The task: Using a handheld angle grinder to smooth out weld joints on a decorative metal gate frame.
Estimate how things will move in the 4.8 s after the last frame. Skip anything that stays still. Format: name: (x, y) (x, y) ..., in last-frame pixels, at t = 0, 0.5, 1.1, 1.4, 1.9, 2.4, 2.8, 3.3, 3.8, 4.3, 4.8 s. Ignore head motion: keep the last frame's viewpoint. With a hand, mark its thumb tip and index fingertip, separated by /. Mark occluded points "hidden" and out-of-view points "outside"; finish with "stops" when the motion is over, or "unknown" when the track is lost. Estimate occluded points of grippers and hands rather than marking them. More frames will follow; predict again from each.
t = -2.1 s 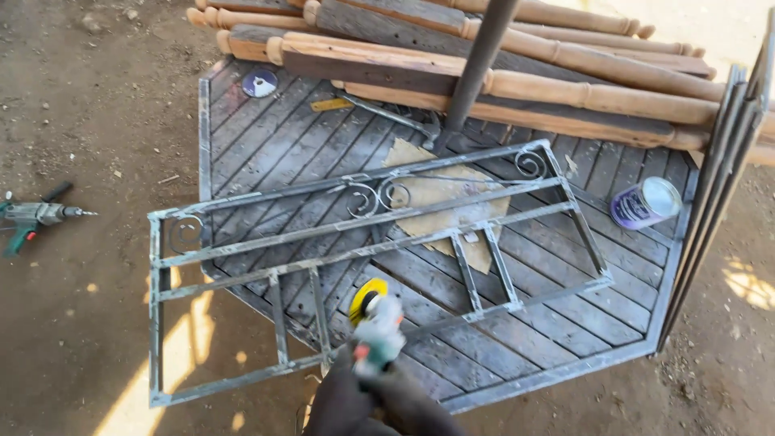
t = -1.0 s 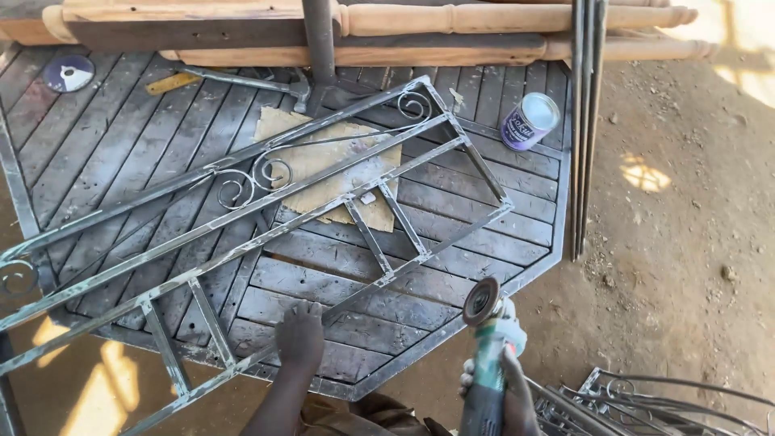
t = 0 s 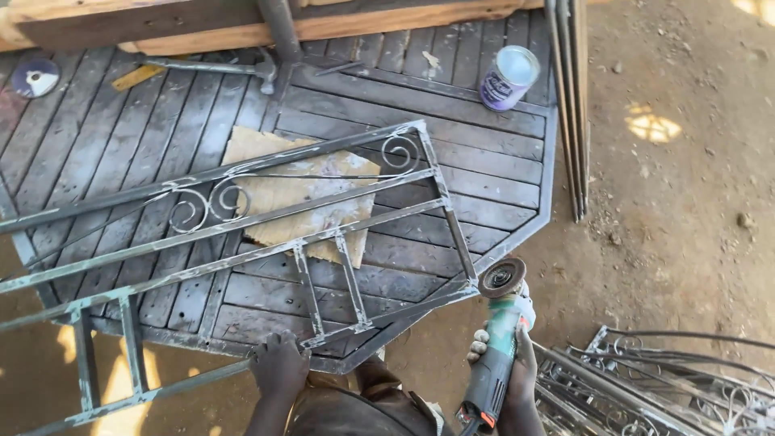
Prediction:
teal angle grinder with yellow disc: (500, 339) (501, 370) (482, 414) (475, 380) (475, 334) (483, 330) (482, 335) (513, 339) (497, 334) (493, 322) (491, 317)
decorative metal gate frame: (216, 265) (219, 262) (249, 254) (300, 232) stops
left hand: (304, 354)/(292, 341) (334, 320)/(315, 310) (425, 204)/(417, 173) (440, 191)/(423, 162) (444, 188)/(430, 161) (442, 190)/(429, 163) (446, 187)/(432, 159) (443, 187)/(429, 160) stops
right hand: (521, 324)/(487, 326) (520, 359)/(488, 360) (475, 404)/(465, 405) (448, 383)/(466, 378) (456, 346)/(478, 351) (465, 347)/(489, 352) (468, 348)/(493, 353) (487, 355)/(510, 357) (477, 350)/(498, 353) (475, 339)/(497, 335) (477, 334)/(498, 333)

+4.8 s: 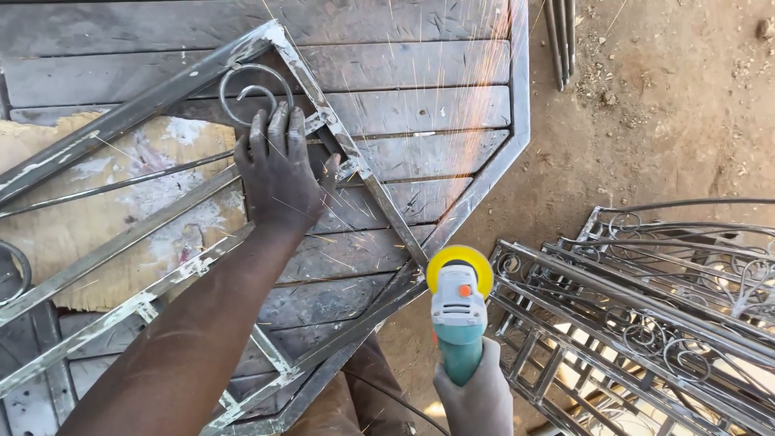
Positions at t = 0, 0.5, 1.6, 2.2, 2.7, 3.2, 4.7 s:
teal angle grinder with yellow disc: (459, 329) (463, 331) (462, 332) (471, 323) (475, 325) (416, 371) (419, 370)
left hand: (337, 153)/(296, 108) (338, 154)/(298, 110) (339, 154)/(298, 113) (341, 153)/(297, 109) (338, 154)/(296, 110) (337, 152)/(299, 114) (343, 158)/(313, 113)
right hand: (441, 368)/(472, 350) (445, 371)/(475, 356) (444, 364)/(472, 349) (446, 363)/(473, 343) (453, 362)/(481, 354) (420, 412)/(431, 373) (420, 384)/(407, 363)

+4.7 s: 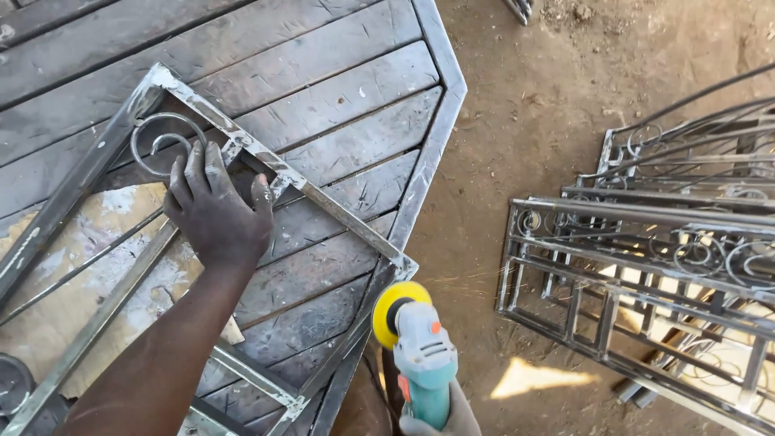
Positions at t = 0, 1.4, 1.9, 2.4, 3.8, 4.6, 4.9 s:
teal angle grinder with yellow disc: (427, 369) (417, 381) outside outside outside outside outside
decorative metal gate frame: (109, 394) (109, 394) (109, 394) (112, 414) outside stops
left hand: (260, 179)/(212, 144) (242, 177)/(211, 152) outside/(81, 414) outside outside outside outside
right hand: (431, 384)/(414, 366) (411, 425)/(436, 385) outside outside outside outside outside

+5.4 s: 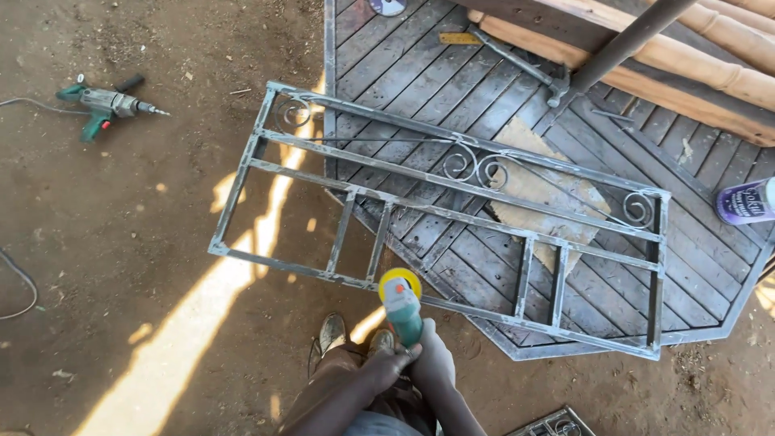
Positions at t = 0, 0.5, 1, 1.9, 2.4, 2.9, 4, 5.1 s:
teal angle grinder with yellow disc: (404, 315) (519, 362) (362, 307) (206, 259) (204, 267) (212, 267) (234, 201) (254, 121)
decorative metal gate frame: (458, 217) (458, 217) (458, 217) (458, 217) (458, 217) (458, 217) (448, 215) (438, 205)
left hand: (422, 346)/(421, 361) (479, 376)/(464, 386) (378, 330)/(360, 333) (228, 271)/(235, 290) (231, 275)/(239, 300) (239, 278)/(242, 304) (252, 269)/(250, 272) (280, 254)/(282, 259)
right hand: (403, 345)/(420, 342) (493, 382)/(514, 392) (361, 335)/(375, 332) (192, 277)/(211, 277) (179, 280)/(204, 277) (184, 284)/(210, 280) (249, 229)/(253, 209) (273, 147)/(276, 130)

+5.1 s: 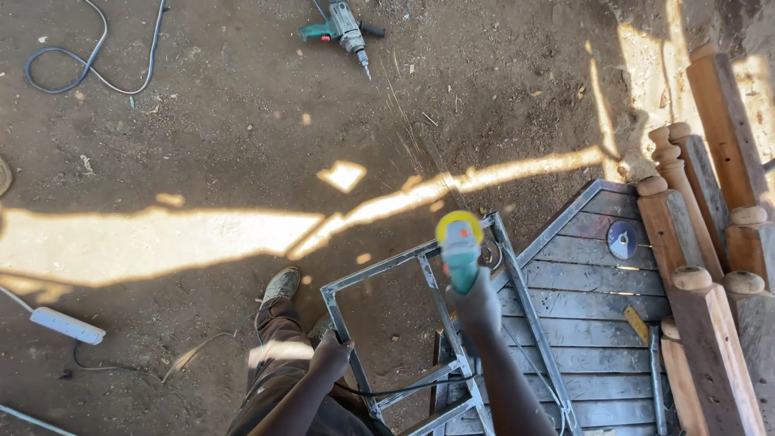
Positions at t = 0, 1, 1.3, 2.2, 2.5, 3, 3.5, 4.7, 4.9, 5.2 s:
teal angle grinder with yellow disc: (461, 257) (420, 284) (441, 287) (502, 410) (480, 373) (491, 400) (480, 369) outside outside outside
decorative metal gate frame: (487, 424) (469, 424) (477, 423) outside outside stops
left hand: (350, 340)/(345, 342) (350, 340)/(344, 341) (355, 343)/(347, 344) (422, 397)/(410, 403) (448, 396)/(426, 411) (476, 412)/(447, 427) (474, 402)/(434, 406) outside outside outside
right hand: (452, 293)/(468, 282) (420, 322)/(432, 306) (432, 318)/(450, 307) (470, 405)/(472, 416) (458, 379)/(464, 387) (465, 396)/(471, 413) (466, 390)/(462, 398) outside outside outside

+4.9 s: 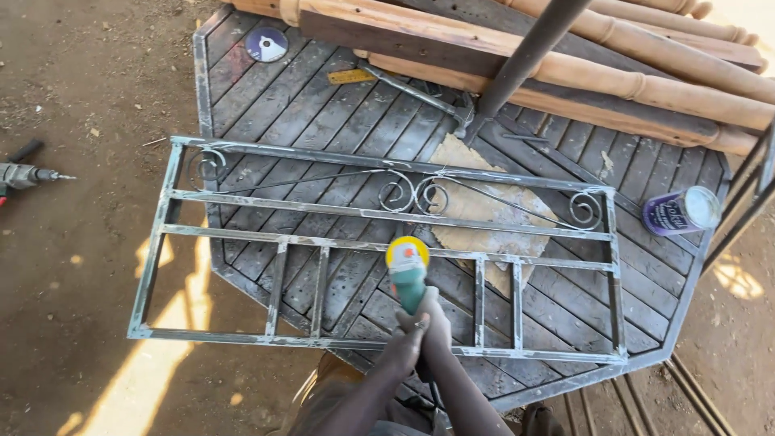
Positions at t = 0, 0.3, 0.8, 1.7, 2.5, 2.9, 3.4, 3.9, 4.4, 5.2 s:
teal angle grinder with yellow disc: (409, 283) (339, 276) (490, 289) (604, 298) (529, 291) (560, 289) (637, 274) (585, 268) (580, 265) (530, 272)
left hand: (426, 317)/(415, 332) (365, 303)/(363, 324) (453, 319)/(441, 346) (517, 416)/(507, 402) (526, 400)/(504, 374) (501, 399)/(486, 402) (357, 397)/(331, 403) (387, 341)/(374, 361) (412, 328)/(402, 352) (373, 368)/(369, 381)
right hand: (397, 312)/(422, 304) (347, 301)/(362, 300) (474, 305)/(495, 305) (586, 314)/(605, 311) (516, 310)/(534, 305) (544, 304)/(554, 302) (608, 280)/(627, 281) (574, 285)/(589, 279) (565, 282)/(583, 279) (511, 277)/(526, 273)

